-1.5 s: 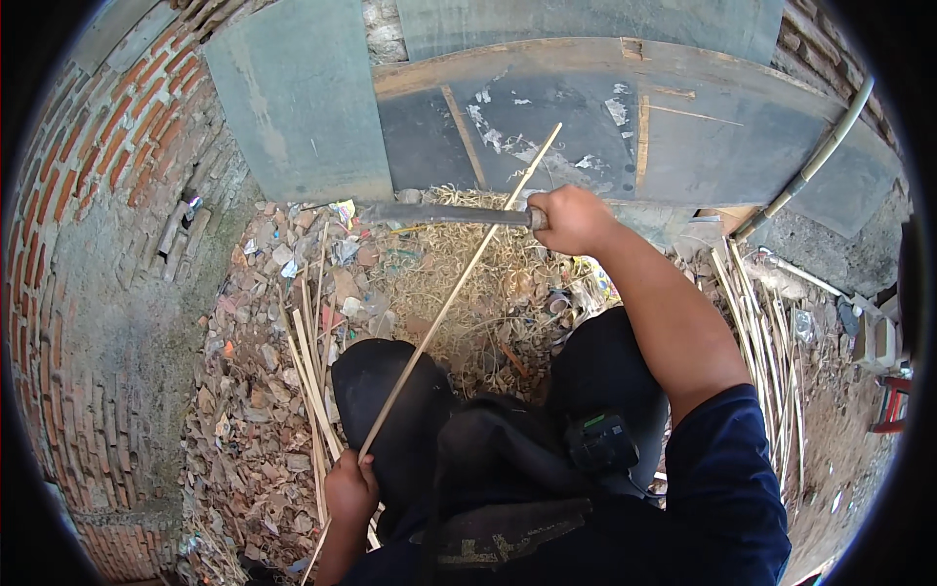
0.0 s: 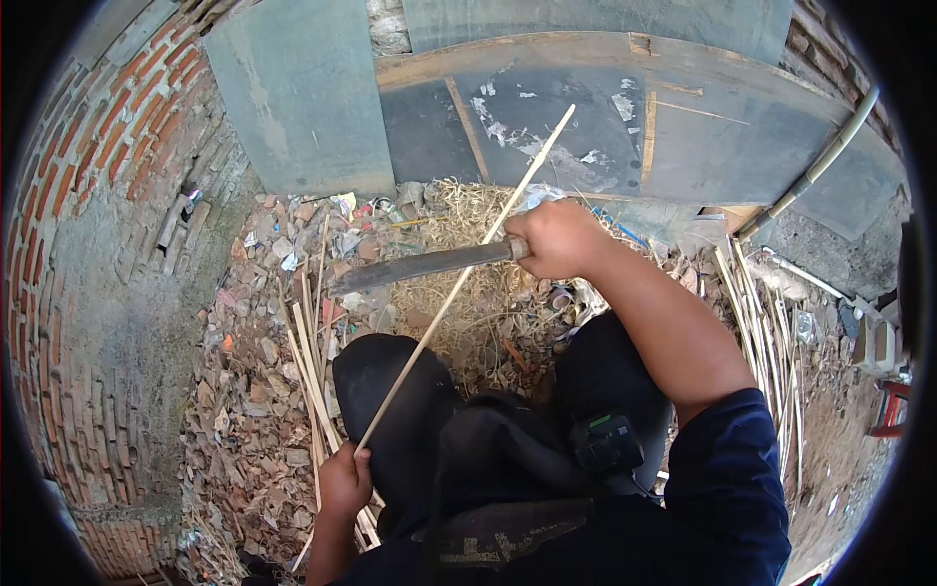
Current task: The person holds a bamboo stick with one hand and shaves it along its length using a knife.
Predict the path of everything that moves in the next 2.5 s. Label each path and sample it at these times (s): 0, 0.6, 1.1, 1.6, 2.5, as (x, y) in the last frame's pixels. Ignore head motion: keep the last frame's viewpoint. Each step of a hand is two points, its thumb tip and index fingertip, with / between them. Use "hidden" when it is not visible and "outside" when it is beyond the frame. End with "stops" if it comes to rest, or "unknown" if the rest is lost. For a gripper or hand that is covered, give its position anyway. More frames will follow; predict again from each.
thin bamboo stick: (435, 324) (428, 322) (428, 315) (429, 314) (418, 312)
long knife with wooden handle: (444, 261) (491, 179) (506, 142) (452, 240) (471, 196)
right hand: (538, 249)/(533, 232) (553, 219)/(551, 205) (559, 208)/(556, 195) (539, 240)/(532, 225) (542, 234)/(537, 220)

